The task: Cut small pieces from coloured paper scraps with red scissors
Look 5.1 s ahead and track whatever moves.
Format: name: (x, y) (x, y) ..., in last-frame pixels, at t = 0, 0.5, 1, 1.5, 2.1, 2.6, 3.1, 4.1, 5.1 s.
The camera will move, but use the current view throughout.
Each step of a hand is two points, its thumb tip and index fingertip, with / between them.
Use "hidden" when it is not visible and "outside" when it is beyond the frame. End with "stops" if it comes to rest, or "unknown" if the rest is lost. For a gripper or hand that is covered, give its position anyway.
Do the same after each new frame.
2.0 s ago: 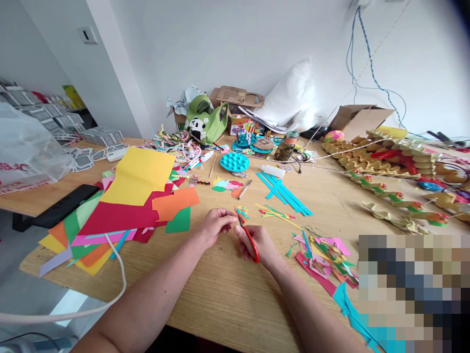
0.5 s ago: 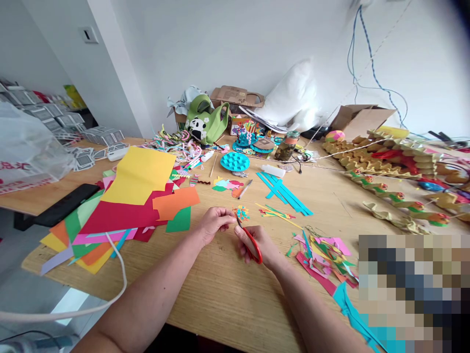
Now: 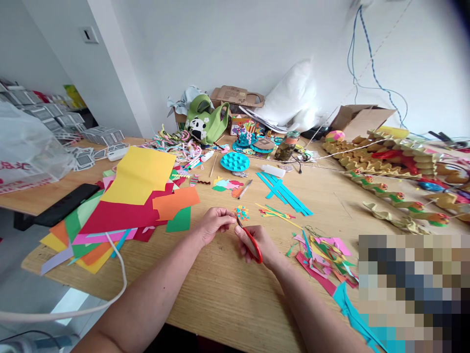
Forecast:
red scissors: (249, 238) (249, 238) (248, 237) (248, 238) (248, 238) (248, 238) (248, 238) (258, 229) (257, 230)
right hand: (230, 229)/(242, 248) (231, 229)/(241, 248) (230, 229)/(242, 248) (230, 230)/(243, 247) (230, 231)/(242, 248) (231, 231)/(243, 248) (230, 231)/(243, 249) (240, 223)/(244, 221) (238, 224)/(245, 225)

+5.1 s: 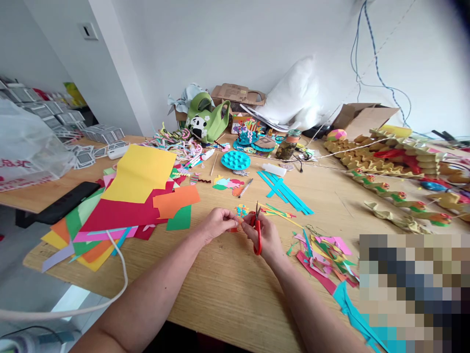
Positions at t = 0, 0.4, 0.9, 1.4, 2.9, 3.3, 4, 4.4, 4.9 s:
red scissors: (258, 228) (257, 228) (260, 226) (259, 227) (248, 239) stops
left hand: (241, 224)/(239, 226) (242, 225)/(239, 228) (243, 224)/(240, 224) (244, 227)/(240, 227) (241, 217)/(238, 217) stops
right hand: (238, 223)/(246, 223) (237, 225)/(244, 223) (240, 221)/(245, 221) (239, 222)/(245, 221) (234, 224)/(238, 245) stops

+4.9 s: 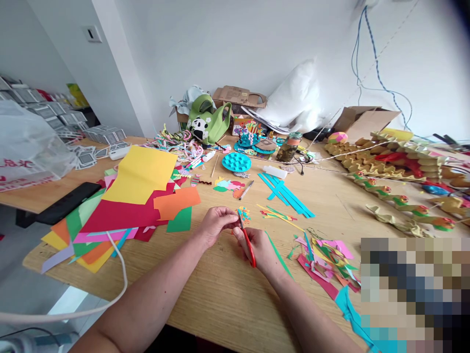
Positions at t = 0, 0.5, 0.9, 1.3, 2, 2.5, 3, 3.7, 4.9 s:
red scissors: (248, 241) (248, 241) (248, 241) (247, 241) (254, 234) (266, 228) (272, 227) (263, 228) (260, 239)
small orange paper piece: hidden hidden hidden hidden (214, 216) (218, 215) (222, 214) (239, 220) (235, 213)
left hand: (240, 218)/(239, 219) (240, 218)/(239, 219) (240, 219)/(239, 219) (239, 218)/(237, 218) (226, 208)/(224, 210) (214, 221)/(215, 223) (222, 217)/(222, 216) (242, 220)/(238, 219) (238, 217)/(234, 211)
right hand: (232, 229)/(241, 247) (231, 228)/(241, 247) (231, 229)/(241, 248) (231, 230)/(241, 248) (240, 222)/(246, 241) (255, 212)/(256, 233) (262, 211)/(259, 229) (248, 218)/(252, 230) (251, 224)/(255, 233)

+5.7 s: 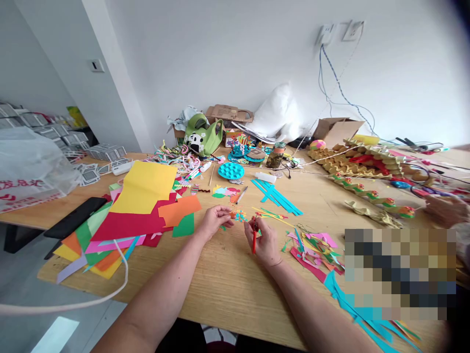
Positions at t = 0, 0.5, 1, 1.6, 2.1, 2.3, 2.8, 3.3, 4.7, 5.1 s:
red scissors: (254, 236) (255, 236) (254, 235) (256, 231) (255, 231) (257, 229) (244, 239) stops
small orange paper piece: (233, 215) (233, 215) (232, 214) (239, 220) (240, 222) (239, 220) (230, 214) (233, 218) stops
left hand: (234, 217)/(231, 212) (235, 216)/(231, 213) (234, 216)/(230, 212) (241, 224)/(239, 221) (242, 221)/(239, 222) (240, 218)/(238, 221) (231, 210)/(229, 214) (235, 216)/(233, 218) (238, 219)/(236, 222) (238, 219)/(236, 222)
right hand: (247, 225)/(251, 232) (247, 225)/(252, 232) (247, 224)/(251, 231) (249, 222)/(247, 216) (241, 222)/(245, 223) (246, 219)/(247, 220) (230, 232)/(241, 249) (230, 229)/(239, 248) stops

